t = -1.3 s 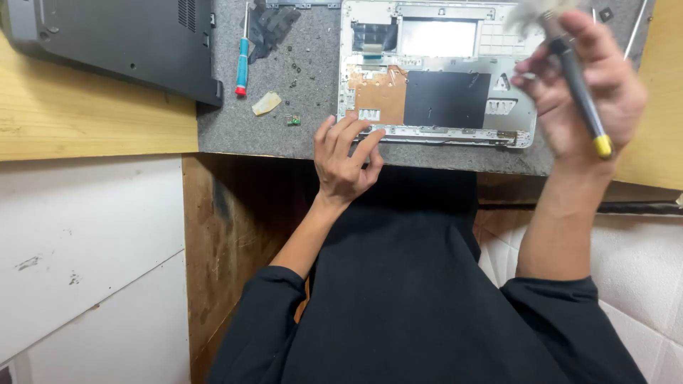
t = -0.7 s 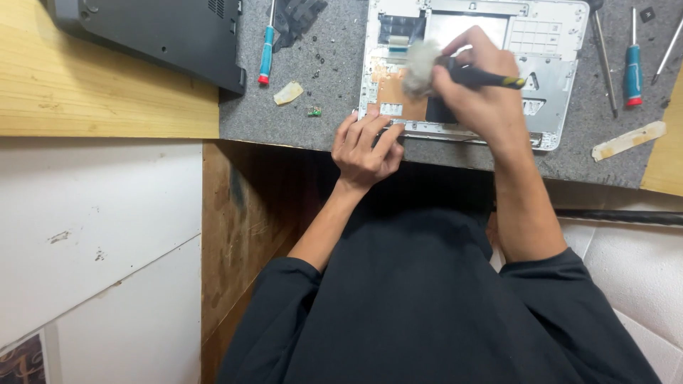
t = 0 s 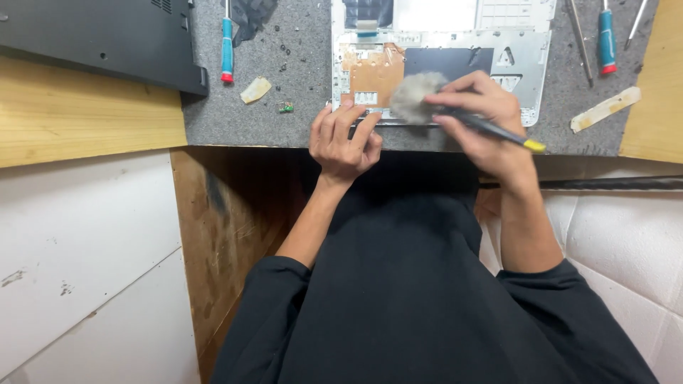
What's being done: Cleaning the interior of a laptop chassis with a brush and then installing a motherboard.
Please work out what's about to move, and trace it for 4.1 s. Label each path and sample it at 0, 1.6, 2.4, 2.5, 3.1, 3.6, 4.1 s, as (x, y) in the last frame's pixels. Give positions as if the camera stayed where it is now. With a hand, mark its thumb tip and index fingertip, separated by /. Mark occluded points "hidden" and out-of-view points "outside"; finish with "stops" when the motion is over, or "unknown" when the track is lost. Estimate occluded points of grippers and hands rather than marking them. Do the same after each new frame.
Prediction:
dusting brush with black and yellow handle: (467, 117) (579, 35) stops
teal screwdriver with red cap: (606, 28) (606, 48) (583, 103) (485, 120) (409, 108) (401, 103) (399, 93)
right hand: (433, 116)/(430, 96) (624, 36)/(636, 38) (576, 104)/(583, 70) (476, 122)/(470, 103) (414, 123)/(400, 101) (412, 126)/(396, 91) (413, 117)/(400, 87)

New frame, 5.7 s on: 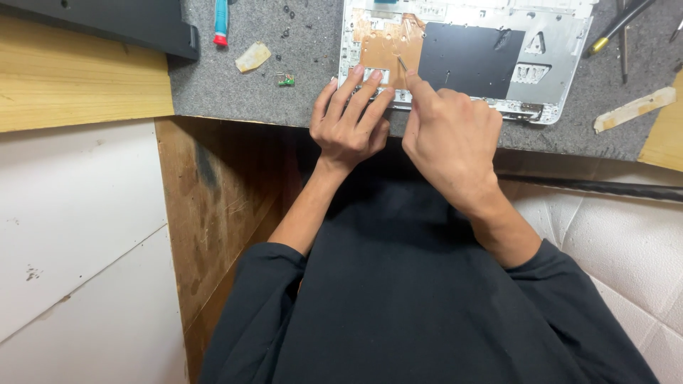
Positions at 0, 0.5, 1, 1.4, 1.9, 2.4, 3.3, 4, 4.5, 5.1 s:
teal screwdriver with red cap: (411, 82) (408, 76) (394, 84) (382, 79) (417, 104) (404, 111) (396, 101) (391, 83) (391, 93) (391, 96)
left hand: (381, 113)/(391, 87) (381, 115)/(390, 87) (379, 117)/(389, 87) (378, 109)/(381, 98) (394, 103)/(391, 101) (397, 133)/(387, 101) (389, 105)/(392, 99) (381, 113)/(389, 103) stops
right hand: (422, 102)/(412, 76) (417, 98)/(412, 78) (406, 107)/(393, 76) (389, 100)/(382, 84) (418, 107)/(403, 78) (413, 134)/(402, 103) (400, 118)/(399, 95) (398, 120)/(394, 81) (400, 128)/(392, 89) (400, 119)/(390, 92)

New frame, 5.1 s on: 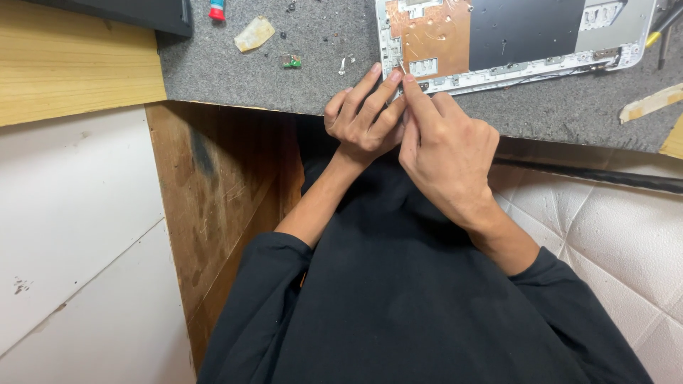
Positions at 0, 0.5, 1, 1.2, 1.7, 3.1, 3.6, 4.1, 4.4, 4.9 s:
teal screwdriver with red cap: (409, 81) (406, 81) (405, 81) (405, 79) (404, 77) (417, 84) (413, 68) stops
left hand: (401, 98)/(408, 89) (400, 101)/(406, 91) (399, 98)/(406, 92) (395, 100)/(407, 91) (394, 102)/(408, 87) (404, 112)/(412, 88) (400, 106)/(411, 87) (400, 103)/(409, 86) (402, 104)/(408, 85) (404, 108)/(408, 86)
right hand: (418, 108)/(408, 76) (417, 112)/(404, 77) (417, 109)/(401, 73) (415, 108)/(403, 73) (413, 110)/(400, 72) (431, 111)/(418, 81) (419, 108)/(413, 64) (416, 110)/(413, 66) stops

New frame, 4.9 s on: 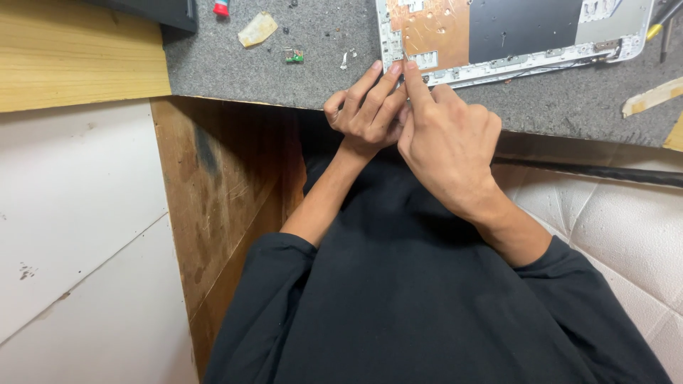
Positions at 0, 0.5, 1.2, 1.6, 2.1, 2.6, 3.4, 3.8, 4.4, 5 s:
teal screwdriver with red cap: (410, 66) (408, 53) (478, 92) (437, 89) (412, 57) (430, 34) (437, 33) (424, 31) (410, 33) (446, 78)
left hand: (403, 101)/(407, 80) (391, 97)/(404, 86) (405, 102)/(418, 79) (387, 78)/(396, 53) (388, 85)/(395, 51) (389, 89)/(394, 53) (387, 86)/(394, 53) (386, 86)/(392, 53) (389, 87)/(393, 54) (390, 64)/(385, 67)
right hand: (411, 105)/(411, 63) (414, 98)/(411, 49) (473, 102)/(476, 79) (440, 91)/(429, 70) (418, 69)/(407, 53) (434, 39)/(425, 33) (427, 32)/(423, 32) (412, 25)/(412, 30) (423, 38)/(412, 42) (429, 79)/(419, 68)

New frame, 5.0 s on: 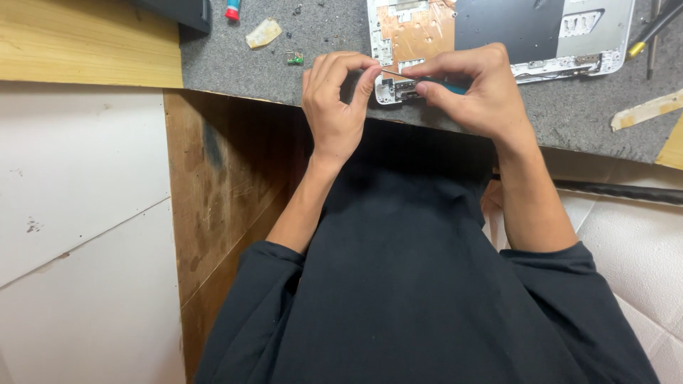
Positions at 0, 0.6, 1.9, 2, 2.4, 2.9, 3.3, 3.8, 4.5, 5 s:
teal screwdriver with red cap: (432, 84) (435, 62) (414, 40) (409, 40) (419, 37) (423, 35) (428, 34) (429, 33) (423, 32) (437, 32)
left hand: (378, 69)/(375, 72) (344, 47)/(348, 77) (370, 40)/(363, 33) (368, 41)/(363, 33) (369, 40)/(362, 35) (365, 38)/(360, 35) (365, 39)/(360, 35) (364, 37)/(361, 35) (366, 36)/(361, 33) (376, 32)/(364, 14)
right hand: (416, 85)/(407, 74) (424, 59)/(414, 50) (421, 36)/(426, 55) (415, 33)/(418, 44) (418, 37)/(428, 43) (407, 36)/(411, 26) (413, 31)/(416, 30) (420, 36)/(413, 25) (398, 38)/(412, 27) (417, 39)/(414, 27)

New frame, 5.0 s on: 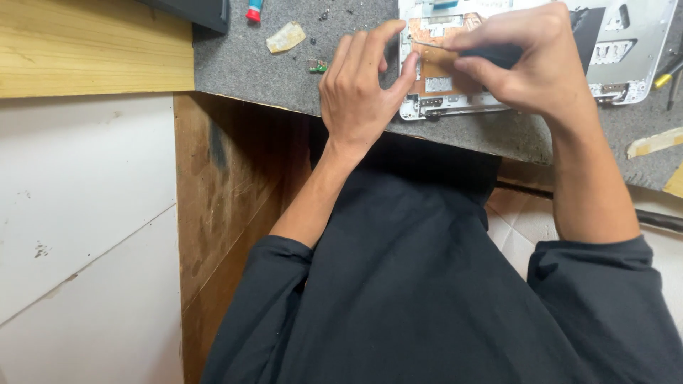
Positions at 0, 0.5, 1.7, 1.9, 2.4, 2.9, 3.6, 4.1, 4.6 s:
teal screwdriver with red cap: (475, 52) (492, 64) outside outside (513, 12) (444, 39) (439, 40) (454, 27) (434, 28)
left hand: (410, 47)/(401, 29) (409, 71)/(408, 78) (431, 5)/(414, 3) outside (393, 30)/outside (417, 55)/(411, 32) (417, 45)/(406, 36) stops
right hand: (452, 58)/(451, 45) (465, 77)/(467, 63) outside outside (504, 10)/outside (447, 42)/(447, 43) (446, 39)/(452, 57) (452, 29)/(448, 27) (441, 34)/(454, 57)

